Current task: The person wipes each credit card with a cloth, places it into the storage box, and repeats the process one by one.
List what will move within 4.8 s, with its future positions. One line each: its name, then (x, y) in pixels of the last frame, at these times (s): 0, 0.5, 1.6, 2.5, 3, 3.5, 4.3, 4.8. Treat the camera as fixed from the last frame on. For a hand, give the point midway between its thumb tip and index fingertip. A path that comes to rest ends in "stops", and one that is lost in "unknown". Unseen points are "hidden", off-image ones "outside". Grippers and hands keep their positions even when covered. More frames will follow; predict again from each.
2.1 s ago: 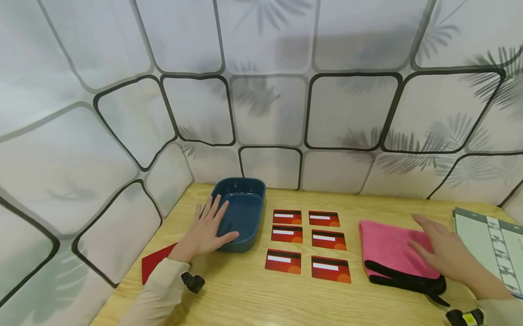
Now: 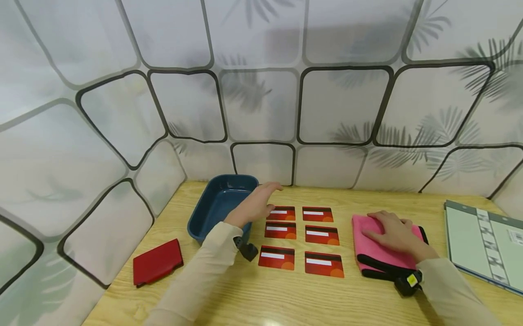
red credit card: (281, 214) (281, 214) (281, 214) (284, 216) (285, 216) (285, 214) (290, 202) (294, 197)
red credit card: (280, 230) (280, 230) (280, 230) (280, 230) (284, 232) (289, 232) stops
left hand: (280, 197) (294, 211) (283, 213) (283, 214) (284, 215) (285, 215) (284, 198) (289, 194)

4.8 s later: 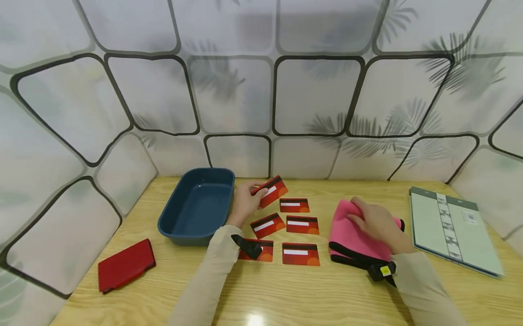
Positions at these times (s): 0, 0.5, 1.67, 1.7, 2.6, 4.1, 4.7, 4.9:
pink cloth with black trim: (361, 235) (355, 238) (344, 240) (344, 240) (317, 236) (320, 230) (331, 229) (337, 230)
red credit card: (270, 191) (269, 195) (285, 190) (285, 190) (306, 190) hidden (296, 203) (299, 202)
left hand: (266, 187) (265, 187) (273, 185) (274, 185) (293, 193) (294, 198) stops
right hand: (348, 213) (346, 207) (333, 213) (332, 213) (303, 212) (308, 206) (319, 205) (326, 204)

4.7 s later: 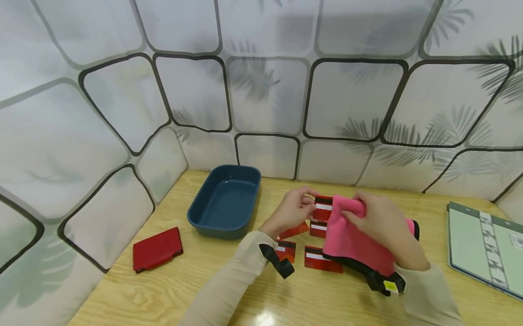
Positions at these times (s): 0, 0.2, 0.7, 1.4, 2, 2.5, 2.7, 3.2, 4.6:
pink cloth with black trim: (360, 237) (366, 239) (374, 236) (374, 236) (369, 242) (366, 243) (364, 244) (351, 249) (352, 242)
red credit card: (323, 206) (326, 206) (325, 205) (322, 192) (319, 202) (322, 202) (322, 202) (330, 201) hidden
left hand: (318, 201) (317, 200) (309, 198) (308, 194) (309, 192) (309, 194) (312, 195) (318, 200) (327, 205)
right hand: (348, 211) (355, 211) (366, 208) (366, 207) (354, 217) (349, 218) (347, 219) (334, 225) (340, 214)

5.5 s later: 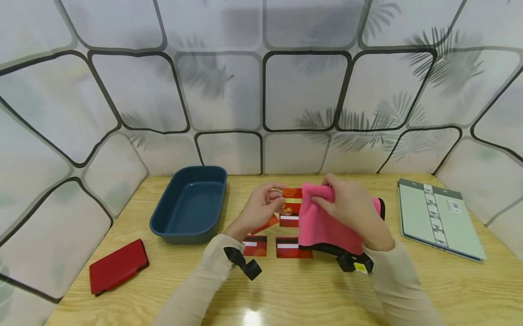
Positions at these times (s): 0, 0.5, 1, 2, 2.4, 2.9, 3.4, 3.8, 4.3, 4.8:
pink cloth with black trim: (331, 224) (344, 217) (342, 218) (336, 219) (330, 221) (328, 224) (326, 226) (327, 226) (328, 225) (334, 222)
red credit card: (293, 201) (296, 196) (285, 188) (215, 169) (196, 182) (204, 191) (205, 190) (207, 190) stops
left hand: (287, 194) (282, 190) (272, 182) (204, 165) (185, 176) (193, 188) (193, 188) (194, 182) (204, 172) (235, 168)
right hand: (318, 197) (330, 189) (330, 192) (323, 192) (317, 195) (314, 199) (311, 202) (311, 202) (312, 201) (319, 197)

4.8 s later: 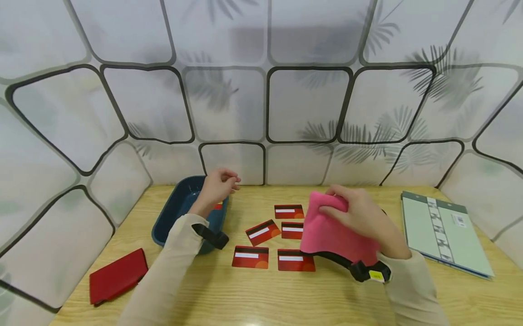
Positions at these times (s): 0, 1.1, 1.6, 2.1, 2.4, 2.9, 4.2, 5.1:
pink cloth with black trim: (337, 233) (339, 230) (339, 230) (339, 230) (338, 230) (337, 231) (326, 238) (327, 238)
red credit card: (289, 212) (289, 212) (289, 210) (288, 209) (287, 207) (288, 202) (296, 201) (298, 204)
left hand: (238, 177) (277, 208) (278, 210) (279, 209) (278, 207) (276, 198) (291, 202) (300, 206)
right hand: (321, 207) (325, 206) (326, 206) (326, 207) (326, 207) (324, 207) (310, 212) (310, 210)

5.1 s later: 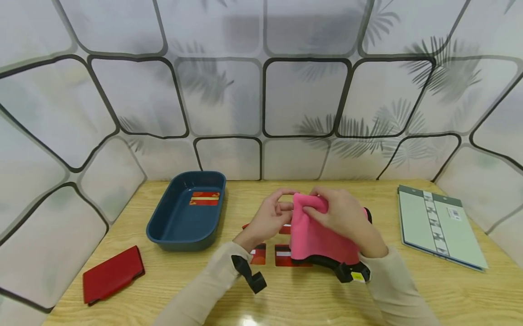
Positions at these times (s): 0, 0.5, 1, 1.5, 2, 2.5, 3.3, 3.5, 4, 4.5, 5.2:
pink cloth with black trim: (324, 235) (330, 230) (340, 226) (347, 221) (346, 221) (344, 226) (323, 240) (321, 239) (323, 238) (329, 236) (342, 228)
left hand: (298, 202) (292, 200) (286, 196) (281, 194) (281, 193) (279, 193) (289, 201) (294, 203) (298, 206) (295, 204) (289, 198)
right hand: (307, 206) (315, 202) (327, 198) (338, 192) (337, 192) (333, 199) (305, 215) (303, 215) (304, 212) (311, 208) (327, 202)

